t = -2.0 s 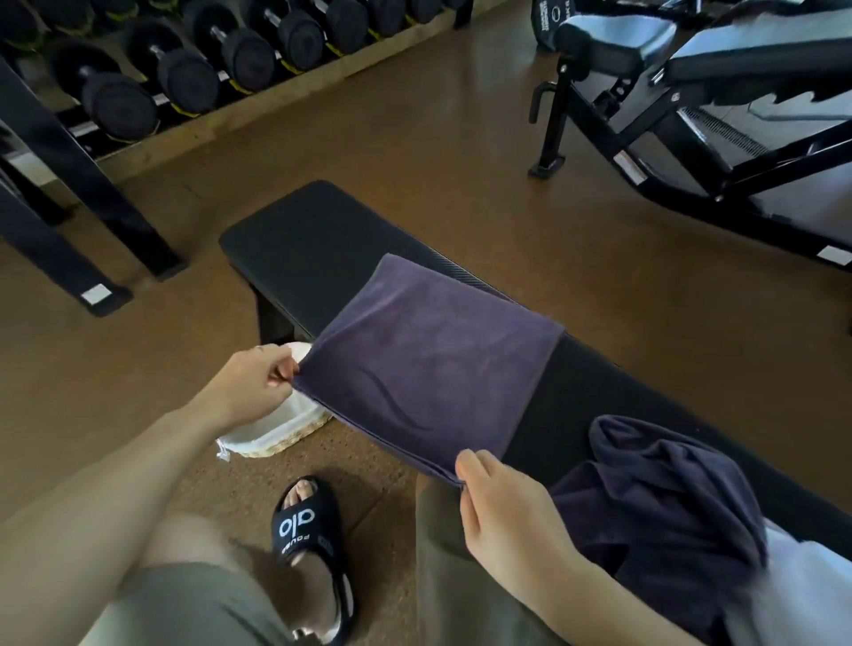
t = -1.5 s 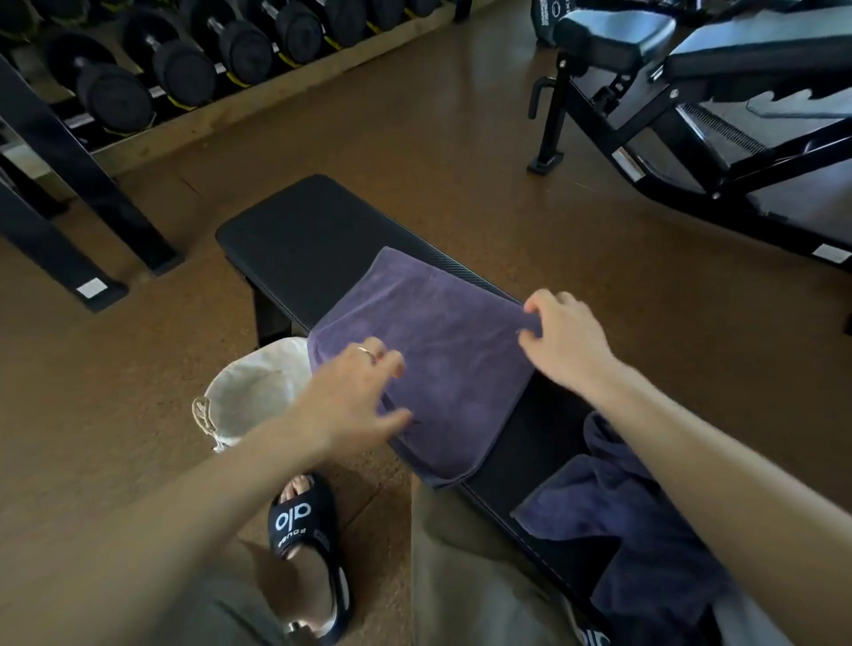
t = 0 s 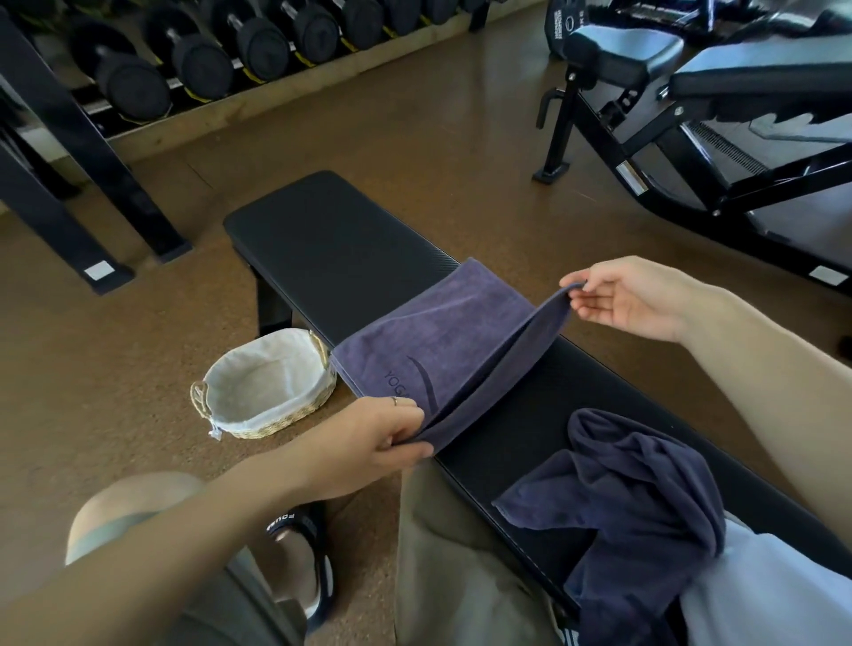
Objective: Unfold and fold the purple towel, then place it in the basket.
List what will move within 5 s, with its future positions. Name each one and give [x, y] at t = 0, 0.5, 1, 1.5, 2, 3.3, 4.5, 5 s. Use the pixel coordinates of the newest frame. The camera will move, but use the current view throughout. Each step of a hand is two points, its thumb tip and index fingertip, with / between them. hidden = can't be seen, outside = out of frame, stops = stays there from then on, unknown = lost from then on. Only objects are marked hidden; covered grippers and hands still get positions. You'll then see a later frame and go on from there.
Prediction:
purple towel: [450, 353] [470, 386] [478, 380] [474, 384] [475, 385] [457, 396] [467, 374] [446, 348]
left hand: [431, 445]/[389, 443] [438, 478]/[408, 462] [346, 348]/[335, 348] [341, 341]/[335, 342] [343, 354]/[335, 351] [329, 349]/[333, 345] [310, 329]/[322, 315] [318, 311]/[333, 306]
right hand: [584, 294]/[559, 288] [608, 373]/[600, 372] [439, 548]/[446, 508] [470, 538]/[460, 532] [495, 525]/[464, 524] [455, 382]/[460, 379] [466, 251]/[454, 244] [496, 242]/[487, 243]

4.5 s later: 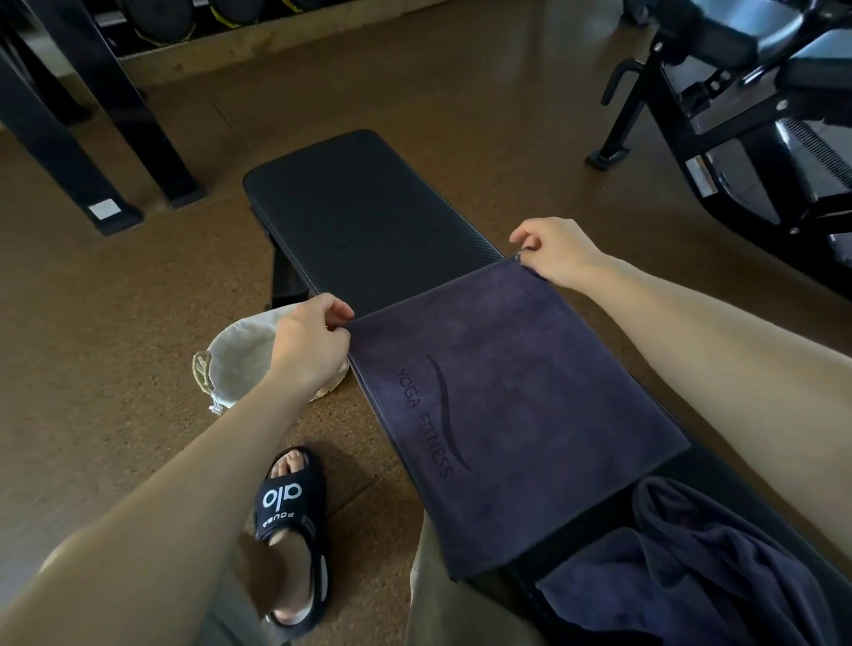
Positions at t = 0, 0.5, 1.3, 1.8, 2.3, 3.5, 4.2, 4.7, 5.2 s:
purple towel: [513, 406] [501, 386] [516, 417] [522, 421] [517, 425] [510, 416] [511, 419] [515, 420] [505, 430]
left hand: [335, 329]/[350, 314] [351, 322]/[371, 319] [417, 509]/[429, 499] [436, 528]/[438, 523] [455, 457]/[441, 430] [446, 531]/[450, 525] [442, 532]/[446, 539] [472, 539]/[455, 534] [433, 391]/[412, 387]
right hand: [524, 254]/[511, 243] [573, 255]/[563, 255] [619, 379]/[627, 372] [642, 391]/[642, 377] [598, 439]/[587, 403] [629, 439]/[624, 438] [627, 454]/[607, 431] [618, 460]/[600, 427] [524, 352]/[547, 310]

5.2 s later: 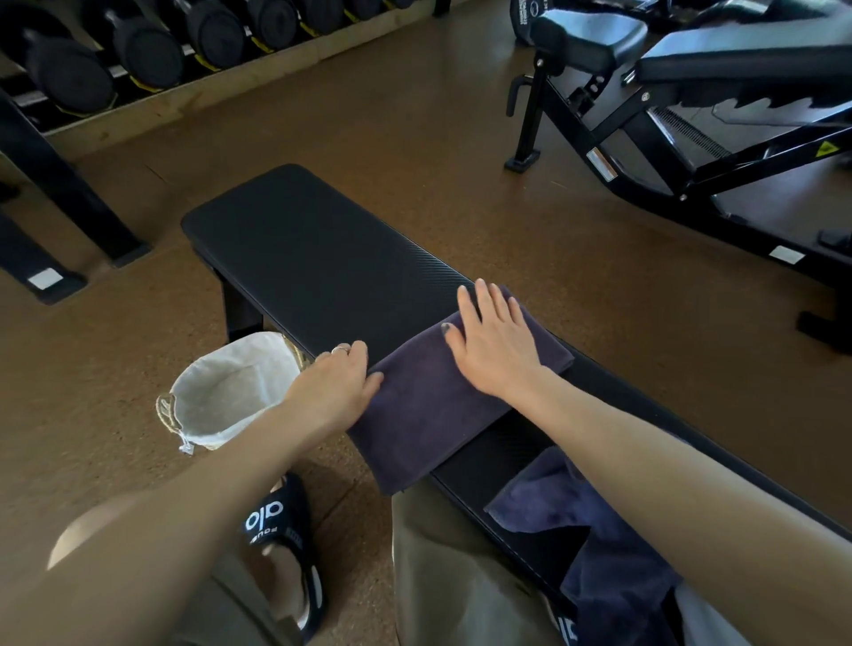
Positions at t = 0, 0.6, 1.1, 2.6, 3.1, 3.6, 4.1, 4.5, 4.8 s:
purple towel: [446, 393] [440, 390] [431, 381] [377, 320] [377, 318] [371, 310] [373, 306] stops
left hand: [377, 371]/[358, 371] [365, 387]/[351, 385] [358, 414]/[356, 405] [368, 429]/[376, 418] [361, 409]/[358, 408] [376, 386]/[366, 370] [342, 337]/[355, 343] [344, 332]/[345, 339] [347, 329]/[339, 335]
right hand: [450, 323]/[465, 286] [497, 309]/[512, 283] [466, 272]/[464, 257] [442, 392]/[430, 372] [446, 400]/[431, 362] [434, 341]/[426, 341] [424, 307]/[438, 326] [425, 311]/[434, 323] [425, 312]/[435, 314]

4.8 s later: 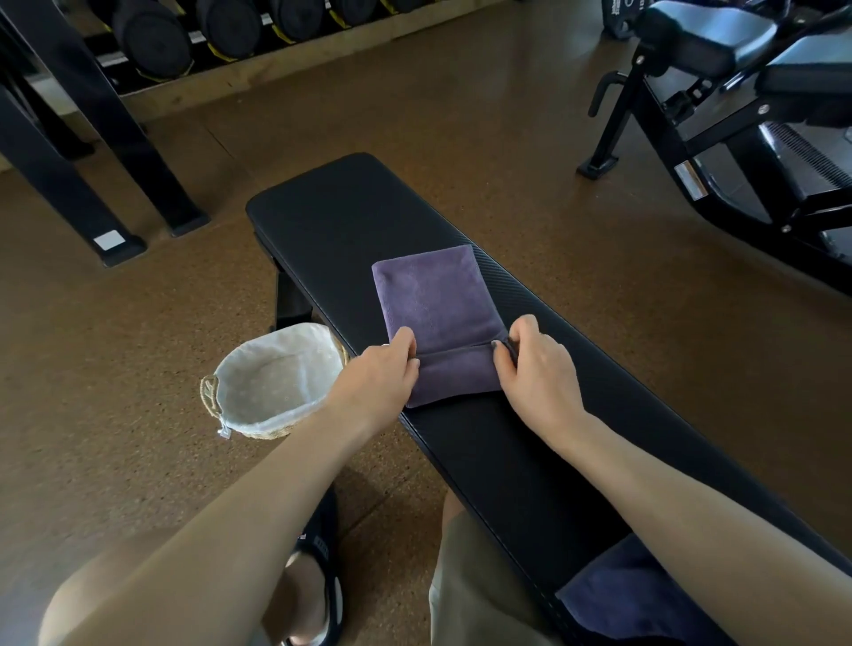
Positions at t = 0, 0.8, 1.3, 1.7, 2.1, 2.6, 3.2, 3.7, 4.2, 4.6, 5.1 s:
purple towel: [441, 326] [442, 321] [439, 312] [436, 307] [433, 299] [431, 302] [439, 324] [424, 321] [392, 386] [289, 414] [293, 361]
left hand: [414, 352]/[404, 358] [414, 403]/[417, 385] [396, 326]/[404, 326] [390, 311]/[394, 312] [436, 345]/[430, 332] [396, 368]/[408, 349] [404, 324]/[396, 323] [390, 302]/[380, 316] [365, 364]/[351, 371] [287, 366]/[286, 345] [293, 324]/[273, 319]
right hand: [501, 343]/[513, 348] [521, 386]/[488, 345] [506, 307]/[502, 318] [495, 304]/[500, 296] [490, 311]/[482, 302] [494, 339]/[475, 316] [479, 291]/[473, 293] [461, 277]/[472, 279] [439, 348]/[450, 354] [277, 408]/[278, 385] [296, 363]/[303, 365]

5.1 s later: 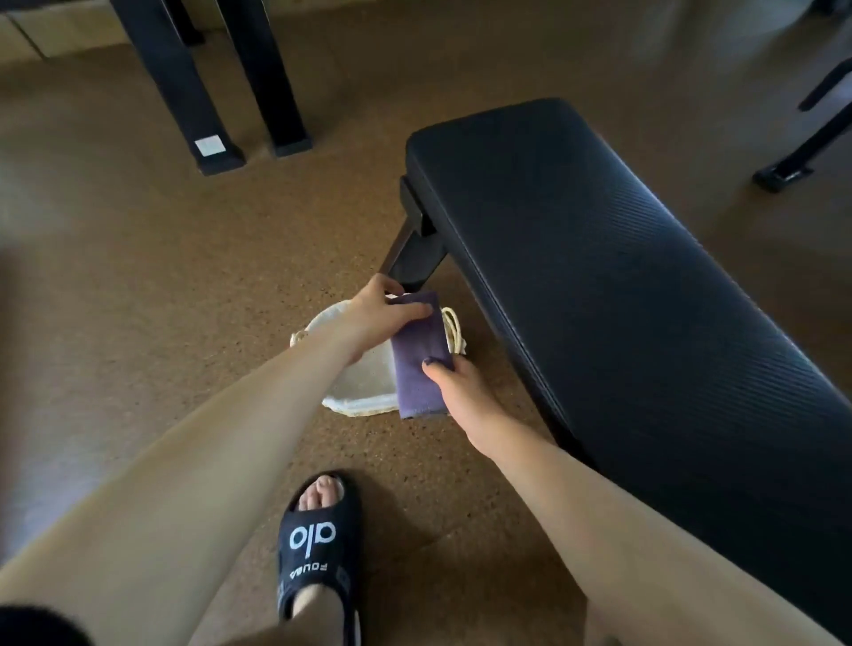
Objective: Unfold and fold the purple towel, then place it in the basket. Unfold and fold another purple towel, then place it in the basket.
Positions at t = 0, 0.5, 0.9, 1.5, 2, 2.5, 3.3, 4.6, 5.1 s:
purple towel: [421, 354] [413, 335] [413, 336] [417, 334] [431, 363] stops
purple towel: hidden hidden hidden hidden hidden hidden hidden outside [675, 439]
left hand: [436, 312]/[405, 295] [409, 326]/[389, 314] [416, 334]/[383, 312] [404, 341]/[379, 302] [784, 380]/[749, 342] outside outside [848, 190]/[727, 264] [569, 229]/[560, 179]
right hand: [424, 358]/[427, 359] [419, 345]/[426, 329] [408, 352]/[426, 341] [395, 384]/[404, 355] outside outside outside outside [689, 218]/[693, 173]

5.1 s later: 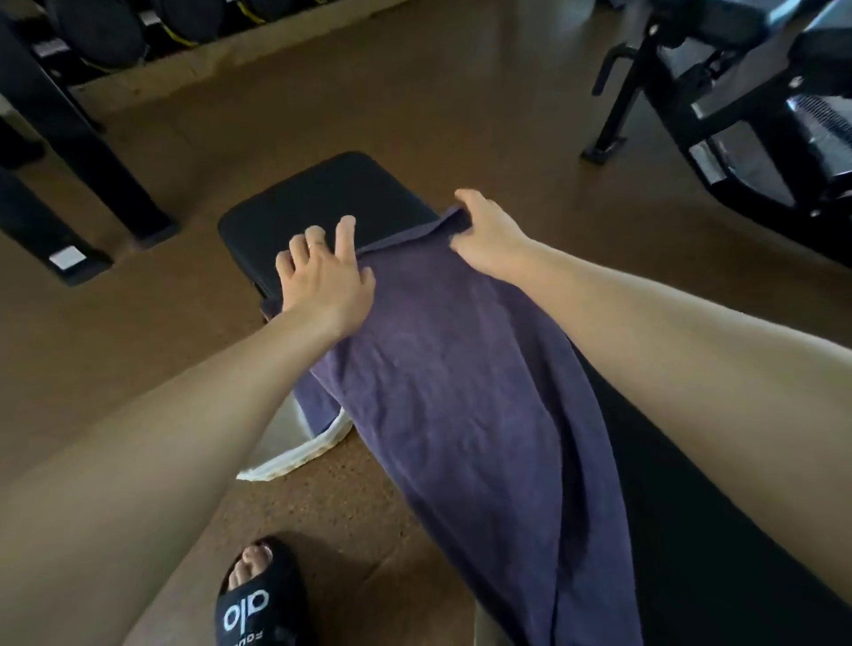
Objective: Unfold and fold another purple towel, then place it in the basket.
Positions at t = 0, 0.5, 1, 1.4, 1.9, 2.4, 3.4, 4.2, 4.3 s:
purple towel: [479, 420] [498, 435] [499, 461] [536, 470] [533, 460] [533, 465] [501, 402] [515, 432] [523, 431]
left hand: [365, 268]/[347, 228] [510, 396]/[496, 333] [535, 416]/[519, 352] [538, 414]/[521, 351] [605, 495]/[591, 417] [436, 368]/[405, 312] [290, 301]/[275, 276] [444, 352]/[408, 302] [568, 450]/[518, 393]
right hand: [459, 232]/[457, 193] [580, 392]/[578, 386] [585, 525]/[565, 510] [738, 591]/[700, 540] [846, 546]/[822, 512] [595, 356]/[591, 313] [443, 195]/[445, 212] [614, 341]/[608, 342] [666, 387]/[666, 409]

